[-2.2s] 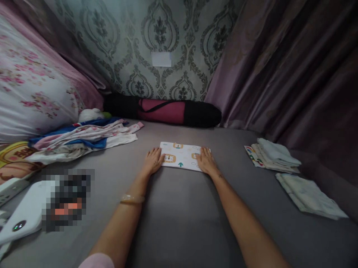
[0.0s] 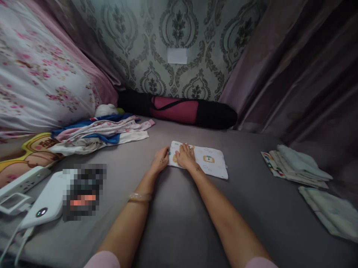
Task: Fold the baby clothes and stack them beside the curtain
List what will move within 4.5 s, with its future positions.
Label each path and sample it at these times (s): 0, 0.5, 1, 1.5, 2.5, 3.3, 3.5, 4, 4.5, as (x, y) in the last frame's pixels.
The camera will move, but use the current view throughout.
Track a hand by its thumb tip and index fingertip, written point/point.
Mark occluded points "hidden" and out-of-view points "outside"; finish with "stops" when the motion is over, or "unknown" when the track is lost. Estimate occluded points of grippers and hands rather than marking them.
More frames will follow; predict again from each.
white baby garment with lion print: (198, 159) (198, 159) (198, 159) (201, 160) (202, 159) (188, 156) (184, 156) (181, 153) (180, 156)
left hand: (168, 152)/(171, 148) (167, 150)/(169, 146) (173, 154)/(174, 150) (174, 154)/(174, 151) (201, 155)/(201, 148) (188, 156)/(187, 147) (173, 151)/(174, 152) (168, 147)/(170, 154) (174, 149)/(169, 154)
right hand: (177, 151)/(181, 145) (169, 151)/(172, 143) (197, 156)/(199, 149) (222, 159)/(225, 160) unknown

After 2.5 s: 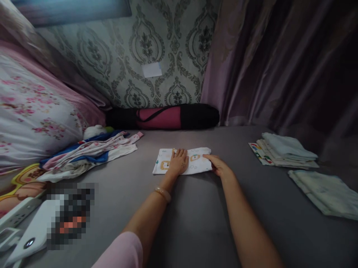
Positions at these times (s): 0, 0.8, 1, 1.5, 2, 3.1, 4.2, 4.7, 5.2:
white baby garment with lion print: (183, 162) (170, 161) (168, 161) stops
left hand: (188, 157)/(187, 151) (175, 161)/(174, 152) (160, 158)/(161, 159) (154, 156)/(158, 162) (159, 157)/(157, 162) (159, 160)/(156, 161) (157, 160)/(160, 154) (147, 159)/(150, 155) (151, 157)/(152, 156)

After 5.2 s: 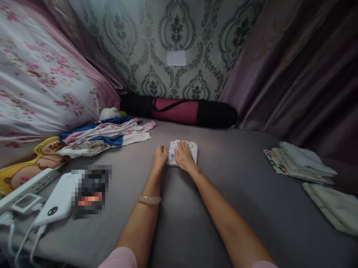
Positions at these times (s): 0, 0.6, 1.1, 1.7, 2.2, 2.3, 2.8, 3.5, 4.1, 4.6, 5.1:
white baby garment with lion print: (182, 154) (184, 154) (184, 155) (186, 151) (188, 152) (193, 155) (198, 162) (197, 162) (197, 162) (197, 162) (194, 161)
left hand: (167, 148)/(166, 148) (177, 149)/(170, 152) (179, 151)/(175, 152) (183, 143)/(180, 142) (193, 145)/(188, 139) (198, 150)/(194, 143) (201, 145)/(200, 148) (214, 162)/(210, 153) (196, 149)/(191, 142) (185, 148)/(180, 145) (180, 155)/(177, 150)
right hand: (176, 151)/(178, 144) (186, 175)/(184, 164) (220, 161)/(217, 156) (215, 164)/(215, 158) (214, 164)/(215, 158) (214, 164)/(215, 158) (214, 164)/(215, 158) (218, 166)/(216, 158) (218, 166)/(217, 158) (218, 166)/(217, 158) (199, 154)/(197, 148)

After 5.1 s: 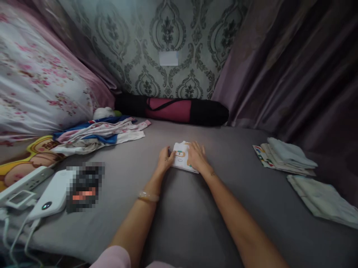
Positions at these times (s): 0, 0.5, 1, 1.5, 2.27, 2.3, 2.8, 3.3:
white baby garment with lion print: (185, 156) (185, 156) (184, 156) (188, 156) (203, 166) (204, 166) (259, 172) (338, 146)
left hand: (173, 152)/(171, 147) (176, 153)/(174, 150) (171, 150)/(169, 148) (186, 154)/(186, 151) (196, 159)/(198, 155) (197, 160)/(199, 156) (198, 163)/(201, 159) (194, 163)/(196, 160)
right hand: (190, 150)/(189, 144) (183, 148)/(186, 141) (196, 149)/(196, 148) (193, 155)/(198, 156) (208, 163)/(205, 163) (209, 164)/(206, 164) (262, 169)/(258, 166) (346, 149)/(337, 144)

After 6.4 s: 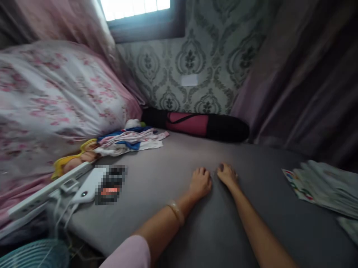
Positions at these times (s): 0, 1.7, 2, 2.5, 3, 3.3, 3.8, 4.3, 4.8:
pink patterned baby shirt: (135, 136) (138, 130) (154, 128) (182, 147) (194, 149) (196, 155) (210, 172) (210, 183) (209, 183)
left hand: (210, 179)/(210, 177) (136, 114)/(134, 119) (156, 119)/(152, 115) (193, 140)/(190, 139) (203, 139)/(203, 141) (201, 146)/(201, 144) (206, 157)/(203, 153) (213, 163)/(215, 165) (213, 162)/(220, 160)
right hand: (219, 169)/(221, 164) (210, 170)/(212, 166) (211, 170)/(212, 166) (200, 166)/(204, 157) (203, 160)/(200, 159) (215, 158)/(208, 153) (231, 154)/(224, 155) (229, 162)/(224, 163) (220, 163)/(217, 160)

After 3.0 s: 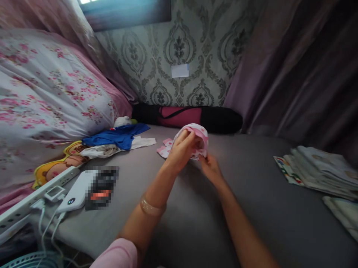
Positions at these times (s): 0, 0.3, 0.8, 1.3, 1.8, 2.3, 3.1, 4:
pink patterned baby shirt: (187, 143) (190, 150) (204, 165) (205, 176) (204, 176) (201, 173) (203, 177) (200, 140)
left hand: (196, 132)/(197, 134) (195, 140)/(195, 138) (201, 151)/(197, 147) (209, 156)/(211, 158) (209, 156)/(216, 153) (194, 158)/(195, 152) (195, 155)/(196, 155) (188, 97)/(187, 98)
right hand: (199, 154)/(196, 153) (210, 151)/(203, 146) (227, 146)/(220, 147) (225, 154)/(220, 156) (215, 155)/(212, 153) (228, 156)/(227, 154) (234, 158)/(232, 155) (243, 99)/(243, 96)

